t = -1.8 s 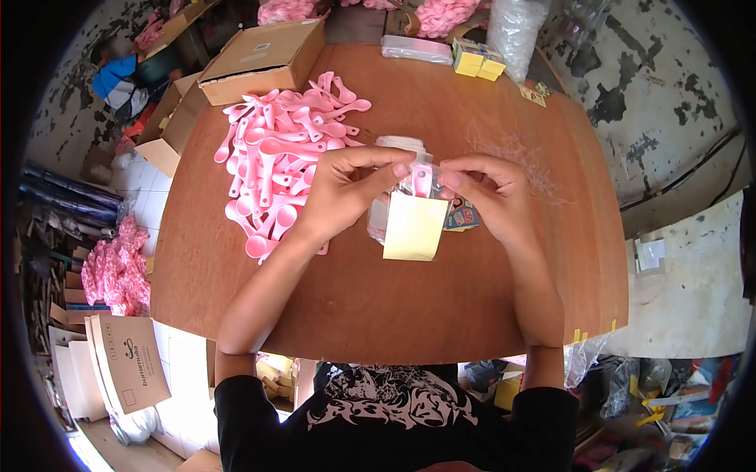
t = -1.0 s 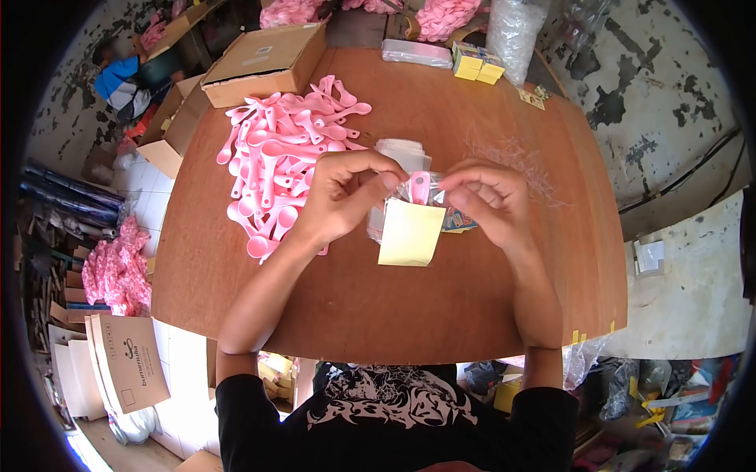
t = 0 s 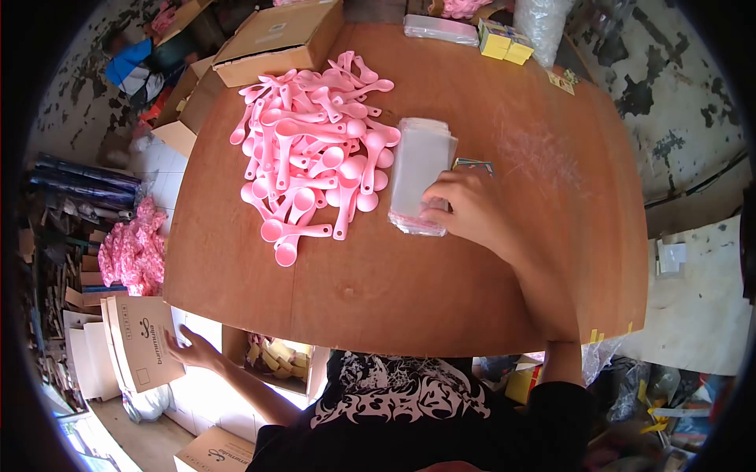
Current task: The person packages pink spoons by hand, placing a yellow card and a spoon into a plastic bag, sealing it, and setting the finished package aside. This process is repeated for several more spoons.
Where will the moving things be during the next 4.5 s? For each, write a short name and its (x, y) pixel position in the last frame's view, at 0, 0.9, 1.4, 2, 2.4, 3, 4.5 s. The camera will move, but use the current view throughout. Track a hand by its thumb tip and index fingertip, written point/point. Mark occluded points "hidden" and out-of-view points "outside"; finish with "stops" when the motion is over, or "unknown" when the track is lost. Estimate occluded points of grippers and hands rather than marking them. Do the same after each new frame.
clear plastic bag: (421, 177) (422, 179) (421, 175) (421, 179) (418, 168) (413, 154) (424, 194)
yellow-backed printed card: (475, 165) (475, 165) (475, 165) (472, 178) (471, 185) (499, 170) (413, 206)
left hand: (179, 322)/(165, 327) (386, 199)/(400, 189) (402, 194)/(404, 186) (416, 189)/(422, 171) (416, 141)/(417, 136) (413, 131)/(412, 106) (450, 166)/(462, 154)
right hand: (430, 211)/(434, 201) (434, 195)/(432, 196) (429, 195)/(437, 194) (442, 177)/(441, 171) (482, 210)/(480, 193) (535, 150)/(534, 146) (448, 192)/(440, 179)

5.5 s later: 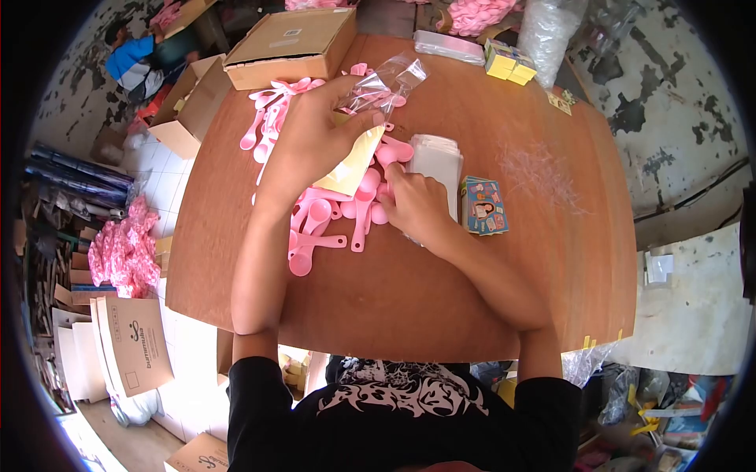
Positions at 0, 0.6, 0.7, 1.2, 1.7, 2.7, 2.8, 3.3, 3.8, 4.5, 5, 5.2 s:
clear plastic bag: (369, 122) (388, 150) (399, 168) (442, 204) (447, 200) (463, 216) (462, 216) (474, 223) (465, 186) (466, 201) (462, 207) (461, 213)
yellow-backed printed card: (352, 159) (367, 182) (378, 196) (427, 221) (439, 212) (448, 235) (449, 235) (458, 243) (455, 203) (461, 218) (457, 224) (456, 228)
pink plastic spoon: (386, 169) (498, 124) (495, 129) (462, 171) (466, 188) (473, 221) (470, 223) (478, 239) (472, 192) (482, 187) (483, 191) (483, 193)
left hand: (377, 113)/(372, 87) (404, 137)/(406, 116) (418, 164)/(423, 142) (466, 193)/(469, 162) (473, 185)/(463, 124) (475, 189)/(482, 170) (465, 192)/(479, 173) (469, 208)/(490, 190) (458, 163)/(468, 146) (454, 160)/(458, 150) (439, 165)/(460, 157) (430, 168)/(458, 162)
right hand: (389, 190)/(395, 175) (541, 124)/(532, 108) (538, 126)/(530, 109) (493, 142)/(498, 132) (485, 160)/(477, 149) (499, 174)/(493, 160) (491, 178)/(492, 169) (509, 191)/(510, 185) (561, 166)/(562, 159) (500, 167)/(491, 158) (506, 184)/(497, 178) (508, 188)/(496, 181)

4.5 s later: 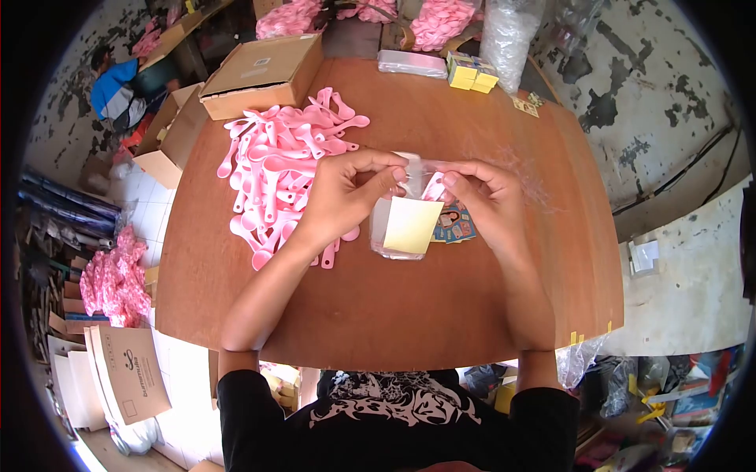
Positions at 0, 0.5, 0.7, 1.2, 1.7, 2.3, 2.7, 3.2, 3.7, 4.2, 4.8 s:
clear plastic bag: (416, 209) (411, 215) (412, 220) (410, 219) (378, 253) hidden hidden hidden hidden hidden hidden
yellow-backed printed card: (412, 225) (409, 231) (408, 235) (407, 233) (370, 271) hidden hidden hidden hidden hidden hidden
pink plastic spoon: (430, 194) (430, 198) (431, 200) (430, 200) (393, 234) hidden hidden hidden hidden hidden hidden
clear plastic bag: hidden hidden hidden hidden (411, 196) (411, 196) (402, 202) (405, 209) (407, 192) (398, 182) (396, 202)
yellow-backed printed card: (455, 222) (455, 222) (455, 222) (455, 222) (455, 222) (455, 222) (455, 222) (455, 222) (455, 222) (448, 213) (440, 185)
left hand: (400, 171)/(405, 162) (387, 178)/(405, 168) (379, 181)/(404, 173) (389, 188)/(401, 176) (371, 248)/(366, 219) (163, 367)/(152, 365) (316, 247)/(325, 224) (392, 205)/(395, 202) (398, 178)/(398, 174) (392, 169)/(393, 168) (409, 195)/(410, 192)
right hand: (445, 173)/(437, 165) (454, 188)/(442, 184) (457, 192)/(442, 186) (444, 204)/(440, 189) (425, 236)/(428, 203) (417, 218)/(415, 212) (403, 233)/(405, 235) (437, 208)/(437, 203) (461, 239)/(461, 224) (467, 218)/(471, 214) (465, 172)/(463, 168)

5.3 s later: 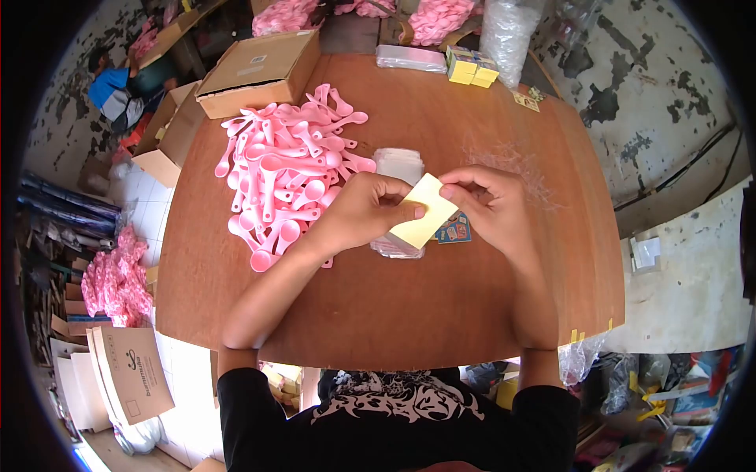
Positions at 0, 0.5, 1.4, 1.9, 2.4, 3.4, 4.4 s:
clear plastic bag: (404, 222) (411, 215) (372, 200) (296, 163) (305, 163) (379, 206) (390, 223)
yellow-backed printed card: (424, 210) (406, 223) (324, 206) (286, 199) (299, 198) (362, 230) (383, 248)
pink plastic spoon: hidden hidden hidden (327, 230) (387, 189) (394, 188) (401, 220)
left hand: (424, 208)/(425, 200) (420, 187)/(426, 181) (406, 205)/(417, 175) (318, 149)/(312, 104) (342, 154)/(339, 104) (391, 159)/(410, 162) (408, 187)/(417, 178)
right hand: (448, 183)/(445, 176) (433, 198)/(430, 189) (404, 215)/(393, 208) (338, 235)/(329, 233) (387, 190)/(386, 179) (414, 152)/(419, 125) (430, 172)/(433, 166)

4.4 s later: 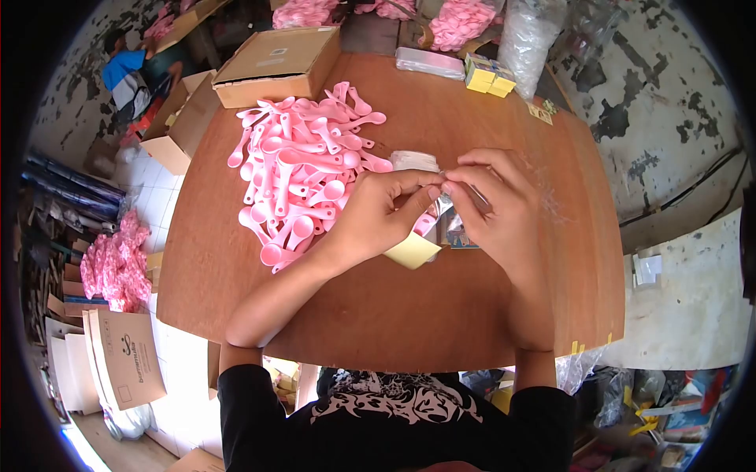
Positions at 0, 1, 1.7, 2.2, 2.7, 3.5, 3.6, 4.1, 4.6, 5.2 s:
clear plastic bag: (423, 225) (419, 196) (439, 216) (439, 227) (428, 223) hidden hidden hidden hidden hidden
yellow-backed printed card: (412, 249) (417, 214) (436, 232) (436, 240) (425, 236) hidden hidden hidden hidden hidden
pink plastic spoon: (425, 223) (421, 194) (434, 199) (436, 200) (429, 196) hidden hidden hidden hidden hidden
clear plastic bag: hidden hidden hidden hidden hidden (413, 203) (412, 202) (415, 210) (412, 211) (400, 213)
yellow-backed printed card: (461, 234) (461, 234) (461, 234) (461, 234) (461, 234) (461, 234) (461, 234) (461, 234) (461, 215) (473, 219)
clear plastic bag: hidden hidden hidden hidden hidden hidden hidden hidden (404, 255) (376, 261)
left hand: (431, 191)/(439, 182) (418, 172)/(425, 152) (432, 184)/(437, 179) (418, 184)/(435, 185) (423, 210)/(422, 179) (164, 346)/(149, 355) (130, 320)/(113, 323) (395, 216)/(412, 207) (409, 213)/(411, 208) (406, 190)/(408, 189)
right hand: (455, 178)/(459, 172) (527, 182)/(527, 171) (466, 186)/(461, 177) (476, 195)/(463, 189) (458, 212)/(459, 191) (419, 240)/(424, 232) (419, 238)/(423, 233) (424, 222)/(424, 223) (466, 246)/(468, 228) (505, 206)/(506, 205)

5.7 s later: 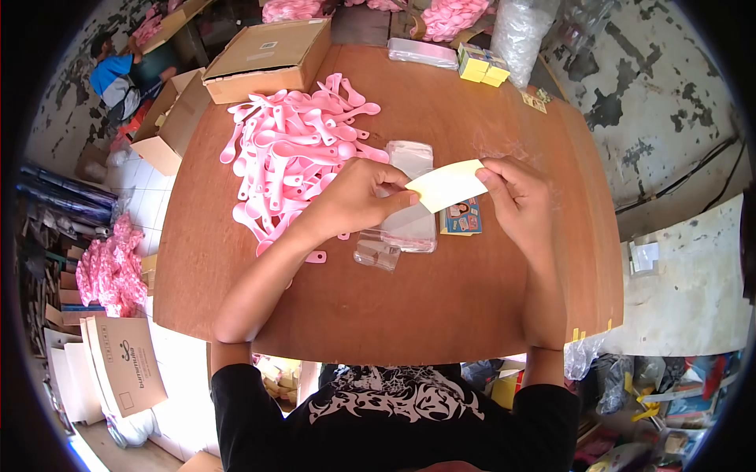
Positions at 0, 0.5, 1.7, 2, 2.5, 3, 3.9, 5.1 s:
clear plastic bag: (399, 212) (405, 221) (343, 131) (325, 120) (388, 187) (395, 207) (408, 208) (414, 229)
yellow-backed printed card: (448, 185) (421, 212) (313, 164) (302, 155) (378, 198) (387, 216) (411, 219) (411, 244)
pink plastic spoon: hidden hidden hidden (344, 210) (473, 138) (465, 147) (428, 181) (425, 220)
left hand: (418, 196)/(414, 193) (425, 197)/(427, 193) (342, 135)/(336, 106) (331, 122)/(323, 100) (401, 194)/(404, 159) (409, 215)/(417, 177) (418, 184)/(426, 192) (419, 182)/(424, 178)
right hand: (482, 167)/(483, 164) (453, 191)/(449, 181) (331, 209)/(316, 196) (348, 208)/(342, 199) (513, 121)/(503, 114) (500, 125)/(490, 121) (444, 158)/(441, 142) (449, 174)/(452, 166)

